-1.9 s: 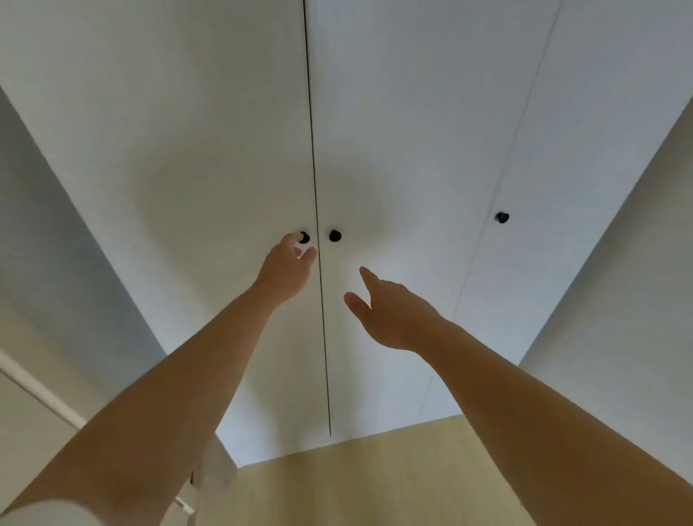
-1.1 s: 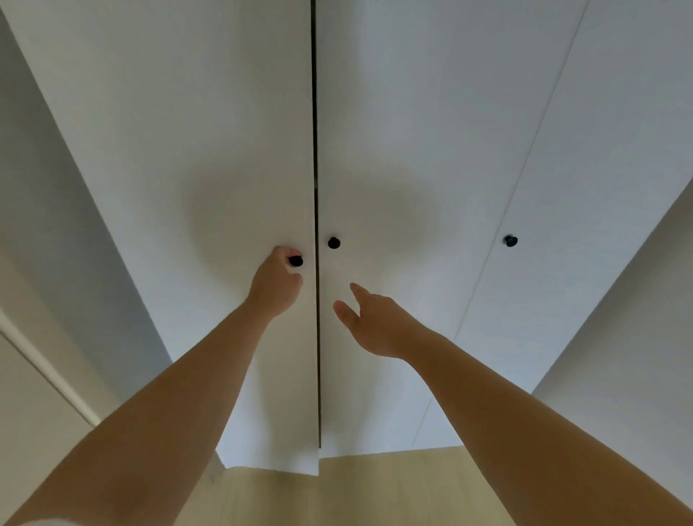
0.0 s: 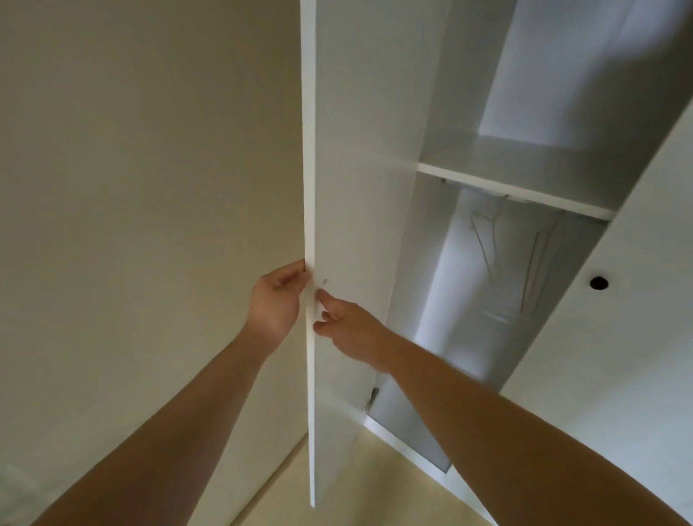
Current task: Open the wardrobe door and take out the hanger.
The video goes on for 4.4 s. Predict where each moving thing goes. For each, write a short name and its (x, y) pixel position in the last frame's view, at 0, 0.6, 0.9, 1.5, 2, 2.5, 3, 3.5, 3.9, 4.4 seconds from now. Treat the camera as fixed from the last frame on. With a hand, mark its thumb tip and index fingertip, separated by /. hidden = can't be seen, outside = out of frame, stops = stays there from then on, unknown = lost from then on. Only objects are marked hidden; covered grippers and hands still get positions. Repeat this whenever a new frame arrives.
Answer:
white wardrobe door: (357, 228) (329, 213) stops
white wardrobe door: (623, 336) (623, 336) (623, 336) outside outside outside outside outside stops
white wire hanger: (484, 241) (484, 241) (484, 241) (484, 241) (484, 241) (484, 241) (484, 241) (484, 241) (484, 241) (487, 266)
left hand: (303, 275)/(316, 277) (311, 275)/(318, 266) (414, 290)/(424, 290) (498, 303)/(510, 313) (605, 327)/(607, 320) outside outside (605, 385)/(633, 403) (473, 281)/(491, 292) (451, 230)/(464, 238)
right hand: (314, 325)/(318, 288) (349, 305)/(340, 286) (484, 321)/(488, 298) (591, 294)/(594, 276) (655, 366)/(642, 359) outside outside (620, 472)/(603, 489) (490, 328)/(498, 348) (497, 263)/(508, 262)

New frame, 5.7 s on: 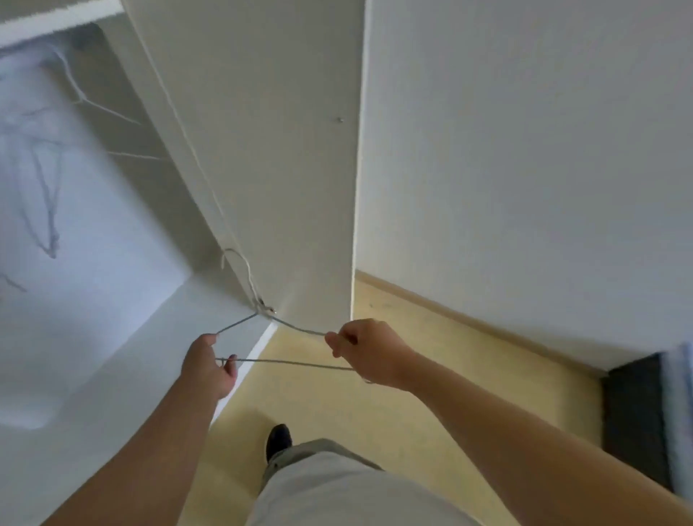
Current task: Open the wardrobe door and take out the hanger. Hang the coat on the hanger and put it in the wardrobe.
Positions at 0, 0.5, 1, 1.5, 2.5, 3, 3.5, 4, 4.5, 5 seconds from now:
white wire hanger: (276, 338) (641, 380) outside outside outside outside outside outside outside outside
left hand: (219, 333)/(217, 346) (548, 322)/(535, 326) outside outside outside outside outside outside outside outside
right hand: (328, 333)/(338, 360) outside outside outside outside outside outside outside outside outside

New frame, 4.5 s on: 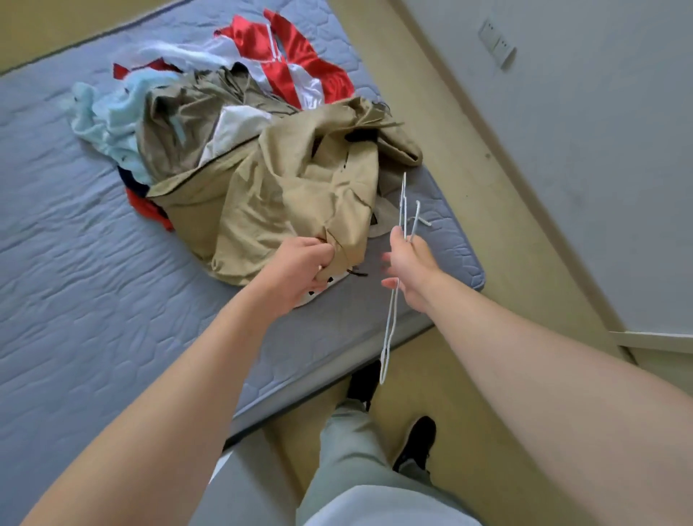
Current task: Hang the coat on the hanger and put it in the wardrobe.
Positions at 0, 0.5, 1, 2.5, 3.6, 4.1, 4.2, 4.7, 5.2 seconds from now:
white wire hanger: (397, 271) (462, 247) (609, 305) hidden hidden outside outside outside outside
khaki and black jacket: (292, 190) (371, 284) (462, 294) outside outside outside outside outside outside
left hand: (329, 265)/(328, 263) (352, 319)/(357, 332) (453, 259)/(452, 216) (579, 176)/(581, 169) outside outside outside outside unknown
right hand: (395, 226)/(387, 244) (434, 294)/(452, 277) (564, 304)/(579, 294) unknown

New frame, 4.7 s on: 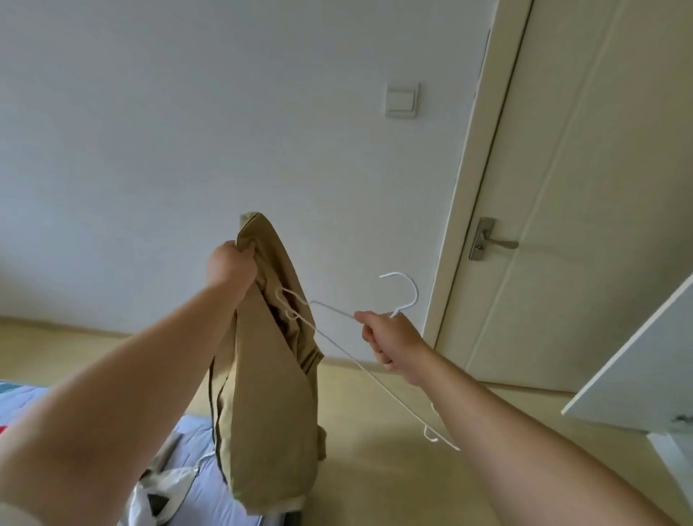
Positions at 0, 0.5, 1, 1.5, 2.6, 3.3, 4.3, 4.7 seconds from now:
white wire hanger: (368, 345) (366, 329) (336, 346) (342, 358) (454, 252) (387, 258) (283, 208) (335, 249)
khaki and black jacket: (269, 369) (289, 318) (281, 357) (306, 338) (368, 322) (311, 356) (263, 337) (314, 354)
left hand: (246, 243)/(246, 261) (264, 203)/(251, 221) (311, 203)/(299, 219) (285, 210)/(280, 235) (378, 249)/(376, 249) (365, 259)/(340, 252) (264, 222)/(214, 244) (318, 282)/(269, 281)
right hand: (359, 315)/(373, 335) (364, 291)/(373, 310) (314, 300)/(330, 319) (355, 280)/(349, 291) (408, 255)/(401, 264) (354, 400)/(377, 386) (376, 321)/(369, 320) (392, 248)/(418, 240)

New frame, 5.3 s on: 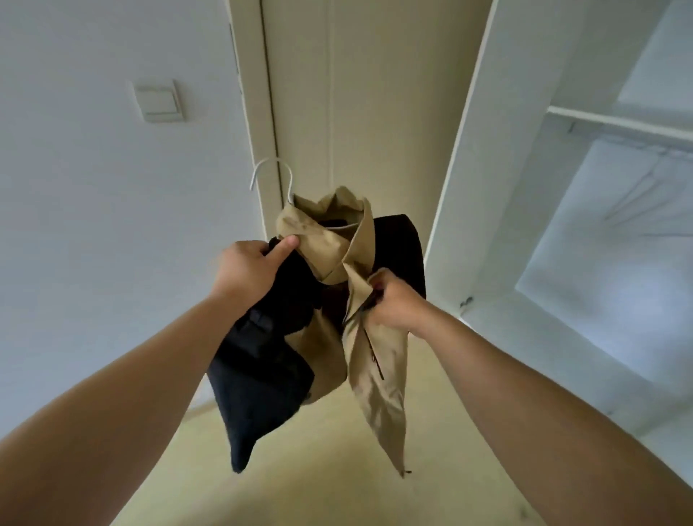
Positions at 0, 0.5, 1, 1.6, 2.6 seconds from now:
white wire hanger: (292, 206) (476, 209) (524, 221) (596, 161) (607, 148)
khaki and black jacket: (319, 320) (449, 298) (520, 300) (559, 225) (573, 210)
brown wire hanger: hidden (633, 194) (633, 194) (633, 194) (636, 176)
grey wire hanger: hidden (647, 205) (647, 205) (647, 205) (654, 182)
left hand: (297, 237)/(267, 274) (469, 233)/(424, 246) (516, 236)/(498, 246) (584, 169)/(586, 176) (601, 153)/(599, 160)
right hand: (360, 318)/(361, 294) (517, 256)/(523, 263) (566, 255)/(571, 262) (592, 186)/(594, 191) (619, 182)/(632, 184)

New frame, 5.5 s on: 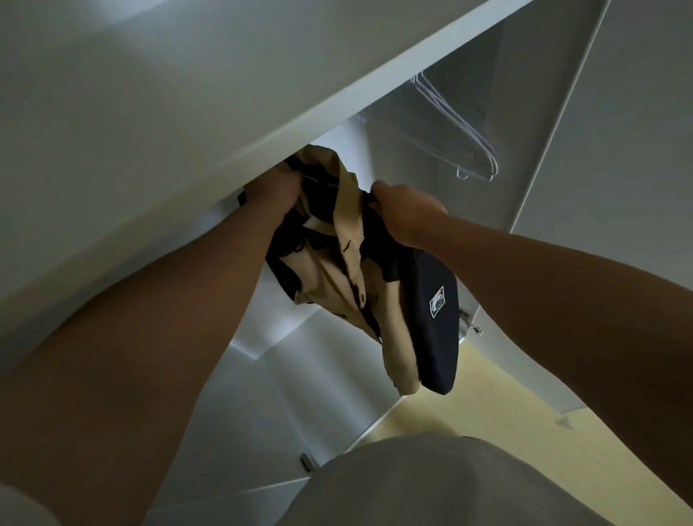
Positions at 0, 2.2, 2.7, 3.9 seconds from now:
khaki and black jacket: (363, 271) (333, 267) (334, 276) (324, 289)
left hand: (293, 168)/(291, 166) (332, 356)/(330, 357) (341, 357)/(337, 351) (368, 334)/(345, 314)
right hand: (374, 198)/(383, 199) (386, 348)/(389, 349) (380, 351)/(386, 352) (378, 367)/(373, 363)

